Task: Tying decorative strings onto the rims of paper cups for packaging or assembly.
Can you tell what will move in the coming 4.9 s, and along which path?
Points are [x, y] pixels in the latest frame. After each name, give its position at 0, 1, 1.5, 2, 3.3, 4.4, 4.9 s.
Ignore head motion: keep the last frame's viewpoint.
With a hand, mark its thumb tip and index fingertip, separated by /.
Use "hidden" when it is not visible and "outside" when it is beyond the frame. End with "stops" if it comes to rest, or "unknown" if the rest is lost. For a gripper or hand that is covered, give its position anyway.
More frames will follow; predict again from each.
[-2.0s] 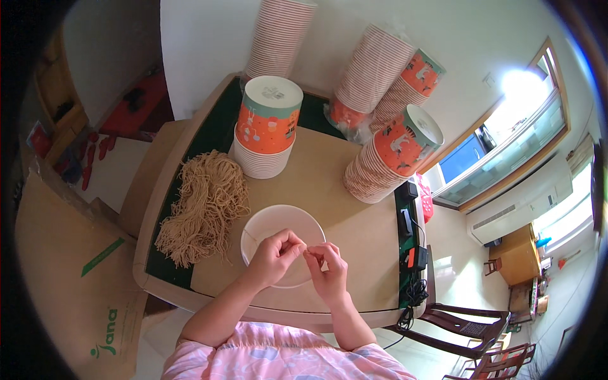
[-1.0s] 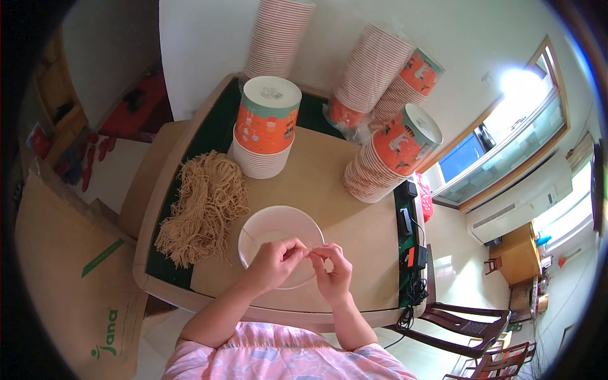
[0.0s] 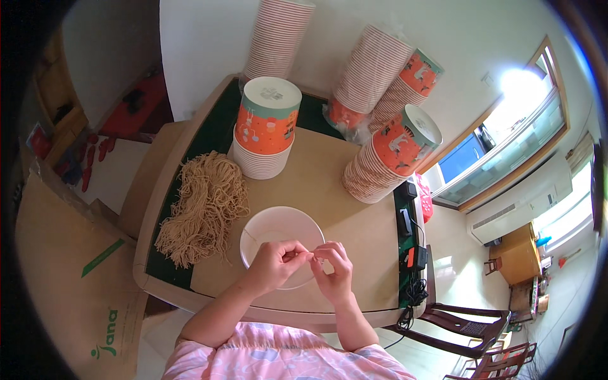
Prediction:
orange Halloween paper bucket: [282, 240] [275, 245] [277, 249] [287, 253] [431, 85] [425, 73] [435, 96]
left hand: [307, 256]/[306, 258] [300, 252]/[302, 256] [317, 259]/[317, 262] [339, 265]/[340, 269] [389, 109]/[389, 102] [398, 102]/[388, 104] [401, 100]/[394, 101]
right hand: [311, 260]/[313, 255] [320, 256]/[323, 252] [315, 256]/[318, 248] [328, 255]/[335, 247] [447, 117]/[449, 114] [451, 110]/[455, 107] [461, 146]/[458, 140]

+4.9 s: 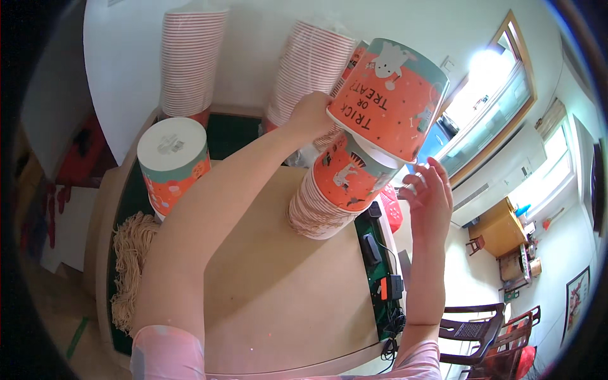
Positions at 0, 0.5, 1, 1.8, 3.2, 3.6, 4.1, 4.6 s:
orange Halloween paper bucket: [389, 100] [392, 101] [389, 112] [365, 155] [359, 161] stops
orange Halloween paper bucket: [175, 161] [175, 161] [175, 161] [175, 161] [191, 167] [190, 159] [194, 251] [239, 308]
left hand: [344, 112]/[336, 114] [346, 111]/[340, 111] [340, 117]/[340, 113] [305, 153]/[302, 149] [159, 196]/[158, 195] [155, 185]/[157, 187] [128, 200]/[128, 192] [132, 296]/[131, 292]
right hand: [432, 167]/[427, 157] [420, 170]/[401, 171] [407, 170]/[393, 175] [357, 216]/[350, 228] [231, 180]/[229, 182] [230, 174]/[228, 179] [256, 199]/[249, 191] [286, 317]/[277, 321]

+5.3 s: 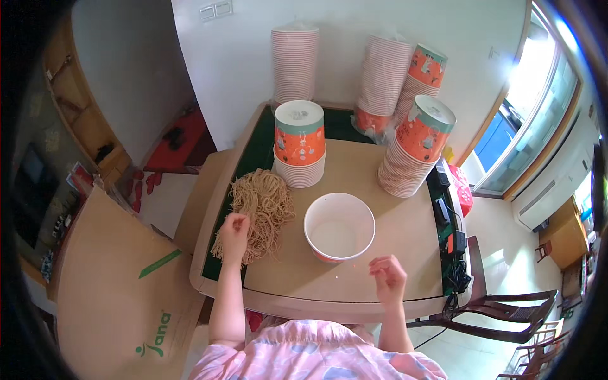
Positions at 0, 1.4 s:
left hand: [248, 221]/[245, 222] [263, 284]/[261, 281]
right hand: [374, 269]/[370, 270] [390, 264]/[392, 260]

